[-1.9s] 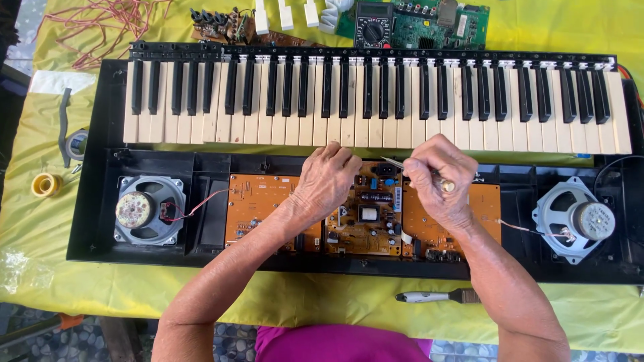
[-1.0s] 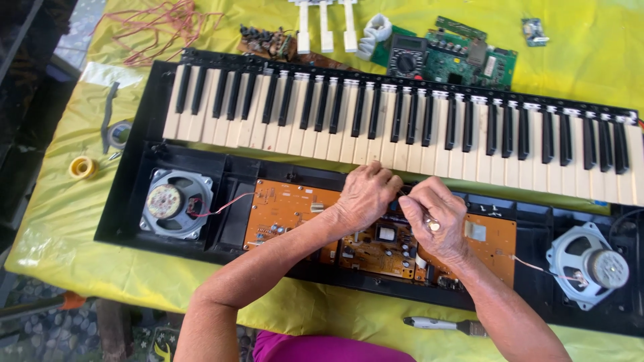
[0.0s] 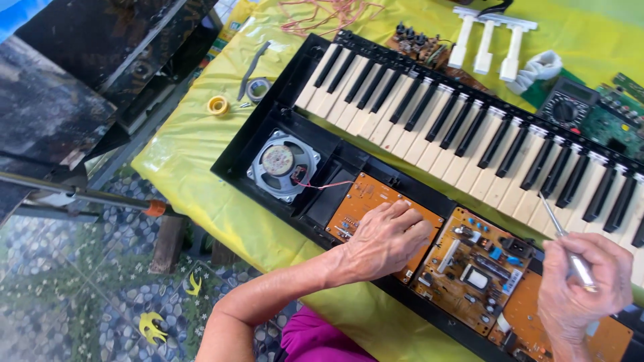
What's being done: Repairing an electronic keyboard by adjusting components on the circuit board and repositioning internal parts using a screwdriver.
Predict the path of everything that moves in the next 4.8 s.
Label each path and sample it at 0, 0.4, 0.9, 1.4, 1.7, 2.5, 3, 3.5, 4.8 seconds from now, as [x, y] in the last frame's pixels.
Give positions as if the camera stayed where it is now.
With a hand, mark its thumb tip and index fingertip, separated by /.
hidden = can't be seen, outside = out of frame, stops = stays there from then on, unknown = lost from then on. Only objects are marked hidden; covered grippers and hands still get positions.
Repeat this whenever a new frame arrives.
clear-handled screwdriver with metal cap: [567, 244] [564, 251] [560, 248] [544, 244] [546, 248] [543, 251] [546, 244] [533, 238] [499, 234]
left hand: [430, 235]/[420, 231] [372, 235]/[374, 225] [365, 233]/[364, 225] [363, 225]/[363, 220] [362, 222]/[361, 216] [371, 224]/[371, 214] [467, 210]/[486, 205] [467, 223]/[483, 220] [464, 224]/[474, 225]
right hand: [554, 235]/[568, 241] [557, 237]/[565, 239] [551, 238]/[558, 241] [539, 236]/[544, 239] [538, 235]/[543, 236] [534, 237]/[544, 240] [530, 231]/[535, 231] [517, 228]/[524, 226] [506, 237]/[508, 223]

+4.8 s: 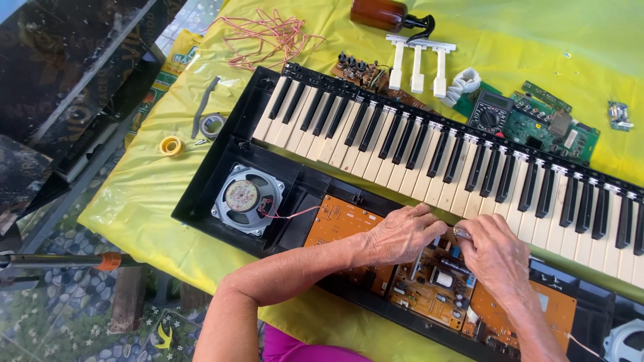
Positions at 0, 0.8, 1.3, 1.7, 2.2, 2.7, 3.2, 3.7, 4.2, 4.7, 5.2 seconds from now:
clear-handled screwdriver with metal cap: [459, 232] [467, 234] [461, 234] [466, 232] [470, 228] [468, 235] [464, 232] [531, 240] [478, 237] stops
left hand: [428, 230]/[437, 230] [430, 239]/[442, 235] [428, 243]/[443, 237] [433, 244]/[443, 240] [434, 251]/[448, 239] [437, 250]/[453, 238] [442, 256]/[451, 243] [427, 216]/[445, 211] [418, 220]/[435, 218] [419, 226]/[431, 220] [421, 226]/[429, 224]
right hand: [465, 234]/[465, 222] [465, 237]/[466, 227] [462, 237]/[463, 230] [456, 234]/[464, 225] [458, 232]/[465, 226] [463, 237]/[463, 229] [461, 233]/[464, 229] [519, 235]/[508, 228] [463, 236]/[466, 228] stops

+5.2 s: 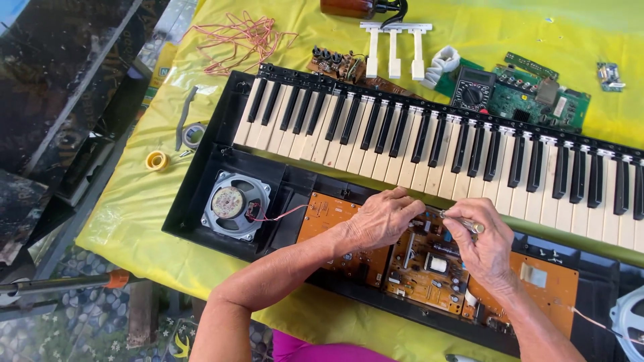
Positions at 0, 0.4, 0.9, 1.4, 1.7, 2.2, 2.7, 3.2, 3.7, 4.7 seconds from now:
left hand: [409, 215]/[416, 212] [409, 214]/[416, 210] [409, 212]/[417, 213] [411, 213]/[418, 212] [412, 212]/[418, 212] [415, 212]/[424, 210] stops
right hand: [445, 219]/[448, 213] [451, 215]/[454, 213] [455, 212]/[459, 211] [455, 212]/[460, 212] [453, 212]/[458, 211] [450, 214]/[455, 212] [448, 216]/[454, 210] [452, 221]/[457, 215] [453, 221]/[467, 209] [458, 214]/[468, 206]

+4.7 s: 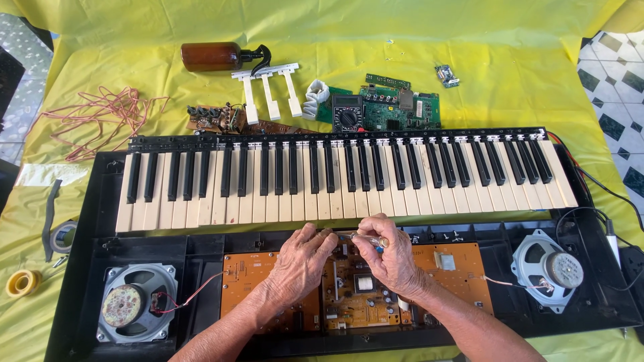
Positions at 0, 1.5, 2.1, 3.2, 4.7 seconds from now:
clear-handled screwdriver with metal cap: [364, 238] [398, 239] [406, 235] [383, 226] [381, 238]
left hand: [317, 245]/[332, 239] [352, 237]/[357, 236] [358, 229]/[361, 231] [359, 230]/[362, 234] [365, 238]/[361, 242]
right hand: [357, 238]/[363, 227] [394, 231]/[400, 223] [402, 223]/[407, 217] [382, 231]/[378, 222] [382, 242]/[376, 235]

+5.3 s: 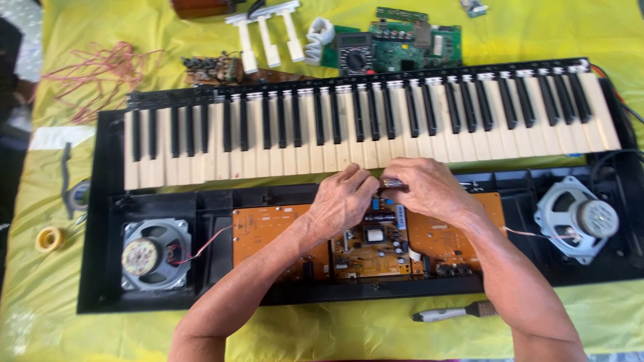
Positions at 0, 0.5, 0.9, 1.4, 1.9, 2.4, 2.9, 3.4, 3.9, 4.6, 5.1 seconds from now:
clear-handled screwdriver with metal cap: [391, 184] [390, 185] [387, 184] [389, 186] [384, 185] [384, 185] [378, 187] [380, 189] [397, 180] [385, 184] [389, 181]
left hand: [373, 188]/[369, 192] [369, 186]/[371, 189] [372, 186]/[367, 184] [368, 184]/[367, 183] [369, 186]/[368, 182] [366, 187]/[369, 181] [362, 192]/[362, 182] [354, 196]/[361, 196] [363, 192]/[366, 191] [366, 180]/[368, 183] [353, 179]/[366, 180]
right hand: [386, 190]/[383, 185] [382, 195]/[381, 186] [381, 199]/[379, 188] [382, 194]/[386, 190] [378, 195]/[378, 190] [375, 190]/[372, 187] [372, 194]/[368, 187] [379, 192]/[378, 191] [388, 182]/[387, 180] [380, 190]/[388, 184] [382, 184]/[379, 179]

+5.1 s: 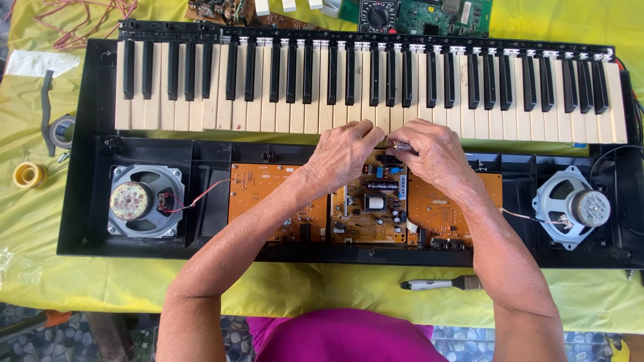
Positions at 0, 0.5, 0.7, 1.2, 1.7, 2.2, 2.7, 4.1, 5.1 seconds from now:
clear-handled screwdriver with metal cap: [399, 146] [397, 142] [403, 139] [365, 157] [241, 152] [218, 146] [219, 149] hidden hidden
left hand: [362, 140]/[376, 142] [367, 143]/[370, 143] [367, 142]/[364, 140] [211, 192]/[214, 181] [120, 235]/[102, 217] [176, 201]/[170, 188] [215, 168]/[216, 163] [222, 164]/[217, 172] [227, 160]/[221, 159]
right hand: [390, 149]/[389, 143] [390, 146]/[394, 143] [393, 144]/[396, 140] [364, 165]/[359, 152] [236, 153]/[236, 149] [201, 149]/[204, 143] [204, 152]/[205, 144] [180, 149]/[193, 146] [183, 147]/[187, 137]

